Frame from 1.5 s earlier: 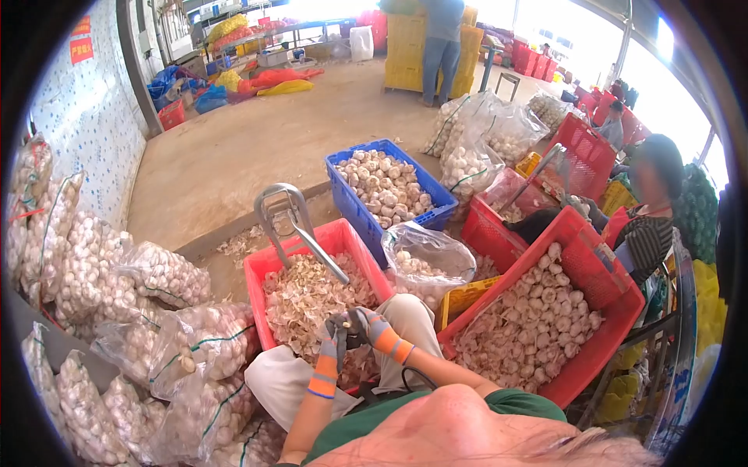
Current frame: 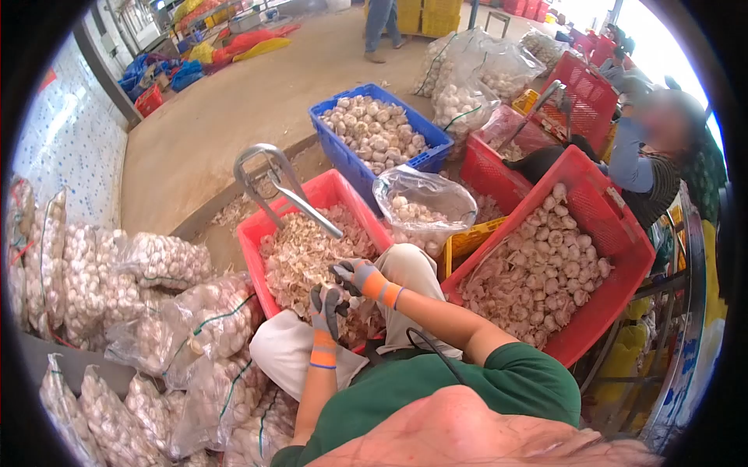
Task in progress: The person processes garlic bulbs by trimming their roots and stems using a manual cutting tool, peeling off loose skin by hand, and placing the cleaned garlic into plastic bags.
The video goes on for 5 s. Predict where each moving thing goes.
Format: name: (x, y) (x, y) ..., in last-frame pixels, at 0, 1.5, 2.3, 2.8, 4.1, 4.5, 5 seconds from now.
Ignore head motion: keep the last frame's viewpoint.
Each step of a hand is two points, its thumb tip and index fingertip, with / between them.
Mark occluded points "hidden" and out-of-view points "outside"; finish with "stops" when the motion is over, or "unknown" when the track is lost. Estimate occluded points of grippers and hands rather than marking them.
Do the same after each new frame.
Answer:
left hand: (332, 292)/(325, 284) (320, 306)/(314, 303) (336, 298)/(329, 295) (332, 295)/(327, 293) (337, 297)/(335, 297) stops
right hand: (336, 266)/(337, 264) (285, 411)/(250, 377) (290, 396)/(234, 337) (276, 444)/(192, 324) outside/(155, 435) (207, 438)/(167, 372) unknown

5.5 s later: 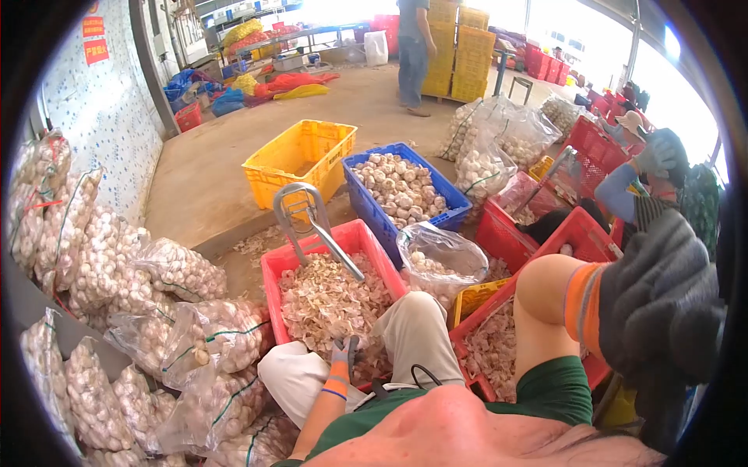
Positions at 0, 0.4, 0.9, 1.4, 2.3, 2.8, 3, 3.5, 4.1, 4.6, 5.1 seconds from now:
garlic bulb: hidden hidden (346, 294) (352, 297) (358, 312) (352, 324) (350, 321) (357, 322) (340, 319) (328, 307) (316, 302)
left hand: (353, 335)/(349, 336) (356, 335)/(349, 330) (333, 294)/(338, 283) (360, 308)/(344, 286) (368, 318)/(350, 297) (362, 331)/(342, 300) (362, 328)/(338, 308) (356, 332)/(346, 309) (326, 318)/(337, 314) (321, 306)/(336, 299) (307, 303)/(316, 299)
right hand: (665, 345)/(665, 307) (576, 355)/(570, 337) (359, 289)/(350, 282) (368, 283)/(363, 283) (366, 302)/(360, 299) (354, 305)/(351, 313) (359, 306)/(352, 309) (362, 300)/(353, 308) (358, 314)/(356, 306) (332, 314)/(329, 296) (341, 302)/(344, 288)

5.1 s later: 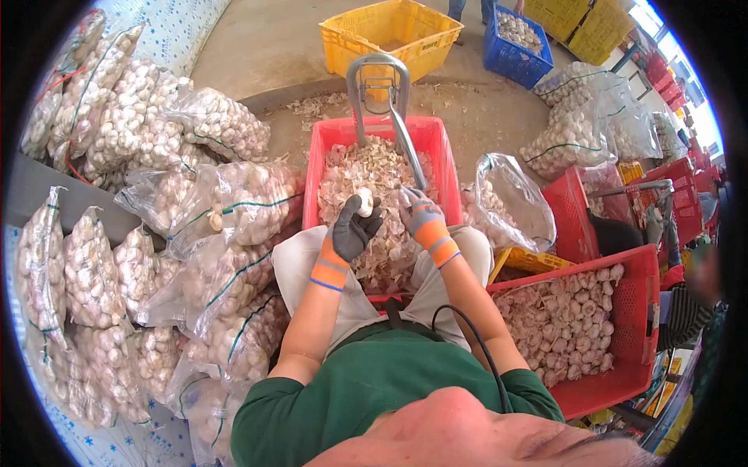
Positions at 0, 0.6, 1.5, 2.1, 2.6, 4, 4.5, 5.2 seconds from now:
garlic bulb: (363, 201) (363, 162) (368, 125) (370, 118) (372, 119) (376, 121) (376, 121) (373, 138)
metal cutter lever: (409, 151) (409, 151) (407, 130) (407, 126) (404, 128) (405, 130) (404, 138) (406, 144)
left hand: (353, 199)/(365, 197) (346, 163)/(365, 156) (359, 128)/(365, 125) (366, 119)/(370, 120) (369, 119)/(374, 120) (370, 123)/(377, 121) (366, 123)/(376, 121) (375, 145)/(364, 125)
right hand: (392, 209)/(400, 193) (380, 187)/(390, 155) (413, 144)/(417, 125) (410, 148)/(418, 123) (413, 155)/(418, 127) (415, 167)/(422, 139) (412, 172)/(418, 145) (419, 176)/(422, 161)

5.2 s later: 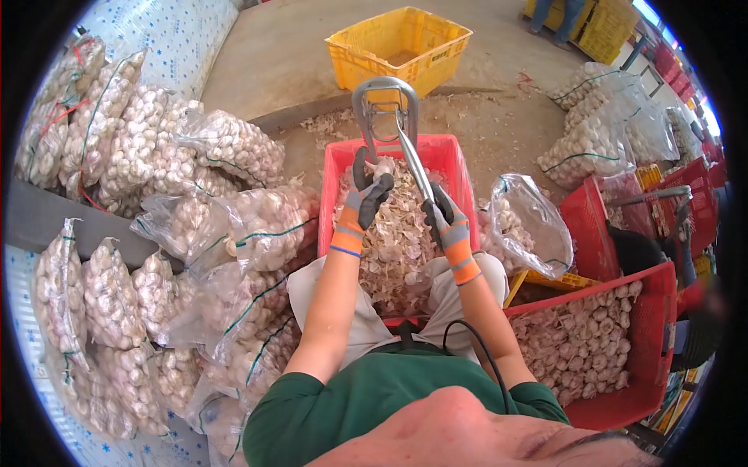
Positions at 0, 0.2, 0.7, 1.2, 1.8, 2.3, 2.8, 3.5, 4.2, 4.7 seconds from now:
garlic bulb: (382, 168) (384, 167) (387, 163) (383, 160) (500, 220) hidden hidden hidden hidden hidden
empty yellow plastic crate: (397, 50) (397, 50) (397, 50) (397, 50) (397, 50) (397, 50) (397, 50) (407, 65) (518, 141) (517, 137)
left hand: (383, 177)/(372, 154) (385, 168)/(380, 155) (392, 166)/(380, 155) (387, 161)/(378, 148) (440, 235)/(434, 195) (363, 204)/(361, 179) (337, 171)/(319, 151) (327, 175)/(318, 168) (322, 180)/(310, 170) (282, 189)/(280, 184)
right hand: (431, 207)/(433, 189) (432, 208)/(433, 187) (437, 199)/(437, 181) (430, 208)/(435, 188) (491, 220)/(507, 204) (563, 227)/(570, 219) (432, 95)/(442, 88) (438, 74)/(442, 71) (563, 180)/(567, 178) (518, 176)/(524, 178)

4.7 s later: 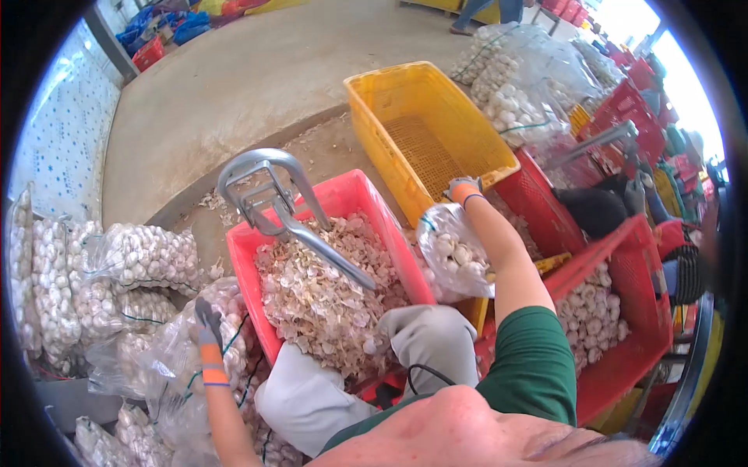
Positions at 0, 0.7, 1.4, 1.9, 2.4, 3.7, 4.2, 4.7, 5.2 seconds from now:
garlic bulb: hidden hidden (572, 331) (411, 359) (365, 347) (364, 361) (364, 339) (352, 348) (358, 355)
left hand: (201, 303)/(197, 295) (303, 344)/(296, 314) (376, 357)/(372, 330) (426, 384)/(396, 344) (381, 362)/(346, 332) (355, 353)/(341, 334) (366, 358)/(354, 339) (362, 363)/(338, 344) (370, 372)/(349, 347)
right hand: (444, 187)/(452, 184) (578, 334)/(581, 324) (576, 341)/(574, 334) (417, 368)/(394, 368) (369, 324)/(358, 316) (364, 344)/(353, 364) (357, 338)/(360, 310) (364, 333)/(355, 339) (364, 325)/(352, 331)

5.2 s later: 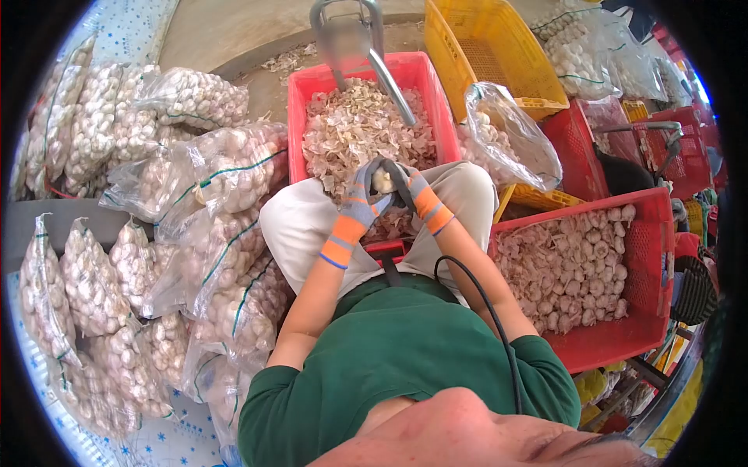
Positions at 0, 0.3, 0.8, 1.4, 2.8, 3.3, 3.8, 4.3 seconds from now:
garlic bulb: (382, 180) (383, 171) (504, 131) hidden hidden hidden hidden hidden
garlic bulb: hidden hidden hidden hidden hidden (470, 169) (400, 163) (389, 162)
left hand: (390, 194)/(379, 160) (384, 183)/(377, 154) (493, 133)/(494, 122) (423, 128)/(421, 120) (402, 163)/(399, 155) (466, 191)/(463, 144) (407, 188)/(387, 142) (398, 184)/(375, 144)
right hand: (396, 158)/(382, 164) (396, 158)/(382, 166) (456, 239)/(442, 218) (569, 304)/(587, 307) (561, 279)/(561, 274) (489, 193)/(478, 181) (402, 162)/(400, 146) (411, 150)/(401, 143)

